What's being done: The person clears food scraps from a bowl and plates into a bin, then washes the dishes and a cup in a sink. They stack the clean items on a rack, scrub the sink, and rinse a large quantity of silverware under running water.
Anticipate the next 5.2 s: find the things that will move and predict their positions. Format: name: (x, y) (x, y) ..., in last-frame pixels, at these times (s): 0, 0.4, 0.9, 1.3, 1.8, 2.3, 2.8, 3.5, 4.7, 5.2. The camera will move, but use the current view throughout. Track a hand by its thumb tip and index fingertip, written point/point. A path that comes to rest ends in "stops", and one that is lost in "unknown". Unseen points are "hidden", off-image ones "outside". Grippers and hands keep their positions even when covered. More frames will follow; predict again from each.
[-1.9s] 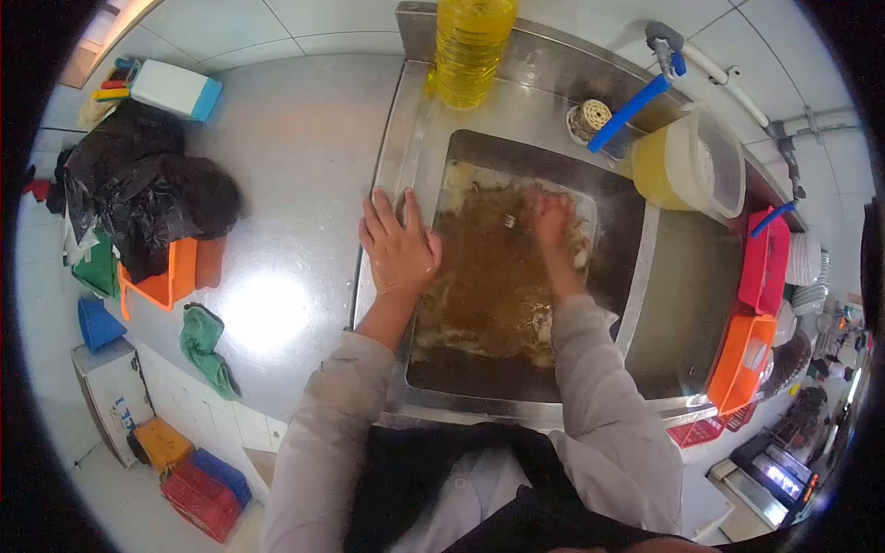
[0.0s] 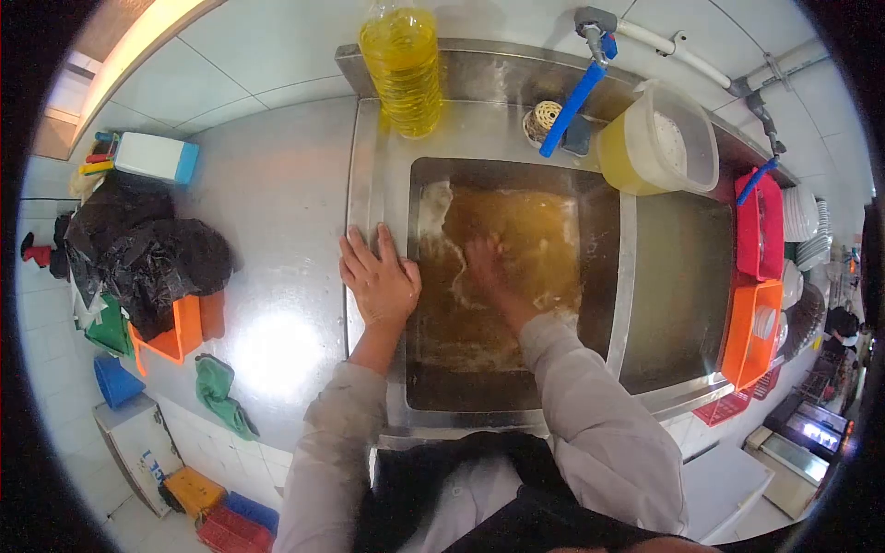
right hand: (473, 258)/(476, 245) (493, 236)/(492, 225) (485, 263)/(487, 249) (493, 202)/(495, 199) (484, 296)/(483, 280) (528, 262)/(532, 248) (498, 297)/(496, 289) (697, 116)/(709, 104) (454, 306)/(471, 282) (518, 266)/(529, 251)

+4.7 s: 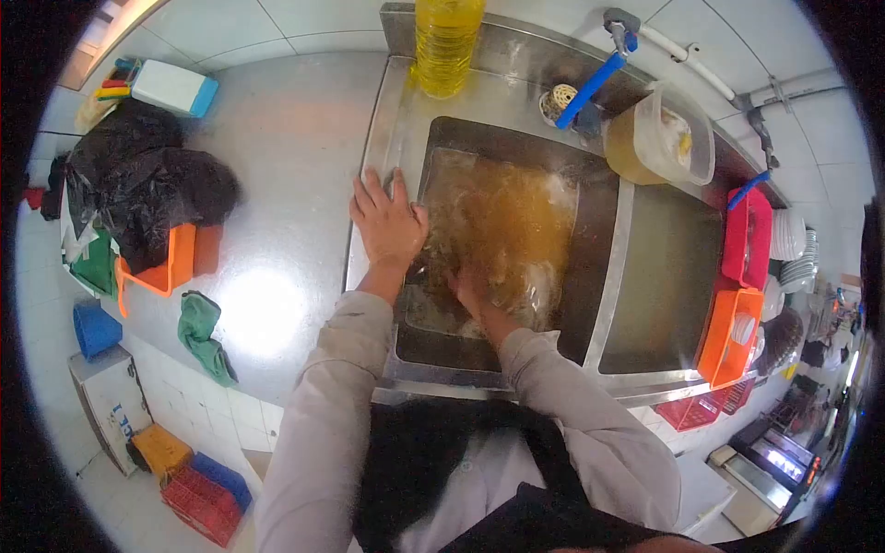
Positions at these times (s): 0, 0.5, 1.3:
right hand: (448, 270)/(467, 248) (512, 240)/(524, 228) (446, 285)/(459, 261)

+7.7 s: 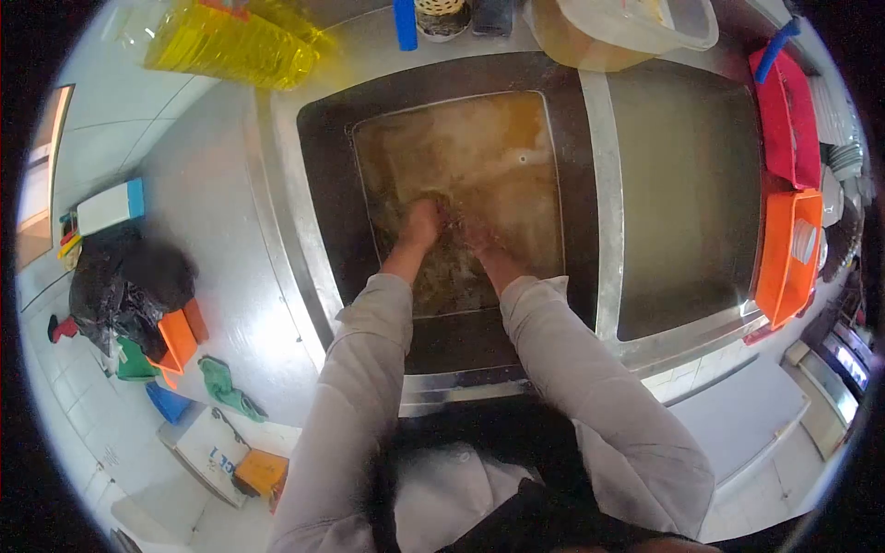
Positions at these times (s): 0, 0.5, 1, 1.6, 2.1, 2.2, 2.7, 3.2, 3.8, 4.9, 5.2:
left hand: (440, 211)/(437, 208) (447, 217)/(442, 211) (323, 214)/(305, 196) (329, 212)/(307, 197) (331, 208)/(305, 194) stops

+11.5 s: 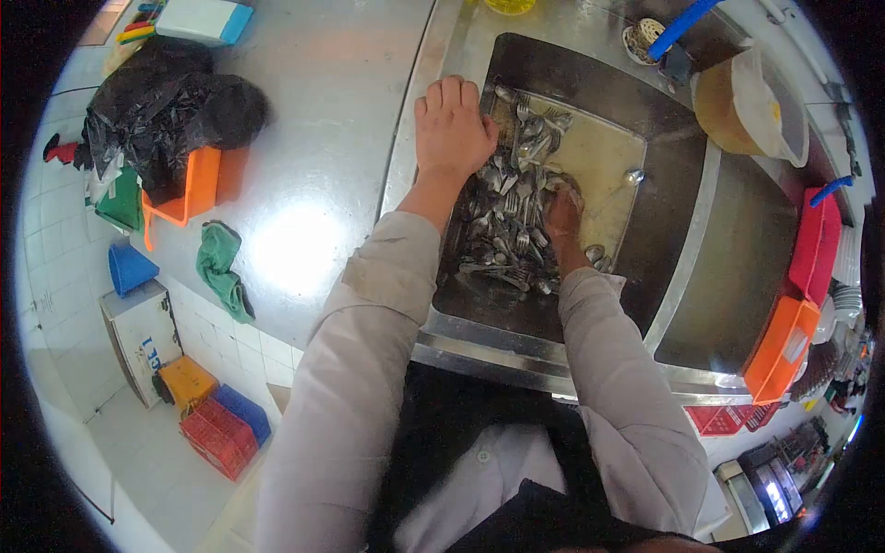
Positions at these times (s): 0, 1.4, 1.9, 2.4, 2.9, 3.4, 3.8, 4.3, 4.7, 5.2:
round metal drain strainer: hidden (560, 191) (561, 194) (605, 253) (650, 475) (618, 520) (610, 526) (615, 520) (605, 528) (604, 525)
left hand: (484, 117)/(470, 94) (485, 117)/(471, 94) (488, 115)/(472, 91) (490, 116)/(471, 90) (567, 273)/(581, 260) (593, 284)/(596, 278) (605, 277)/(608, 272) (558, 217)/(553, 201) (584, 230)/(588, 224) (592, 243)/(592, 238)
right hand: (552, 199)/(557, 187) (552, 201)/(559, 183) (568, 198)/(568, 188) (616, 262)/(619, 245) (654, 484)/(666, 478) (616, 528)/(627, 529) (607, 535)/(625, 538) (614, 529)/(630, 532) (606, 538)/(617, 541) (602, 535)/(611, 539)

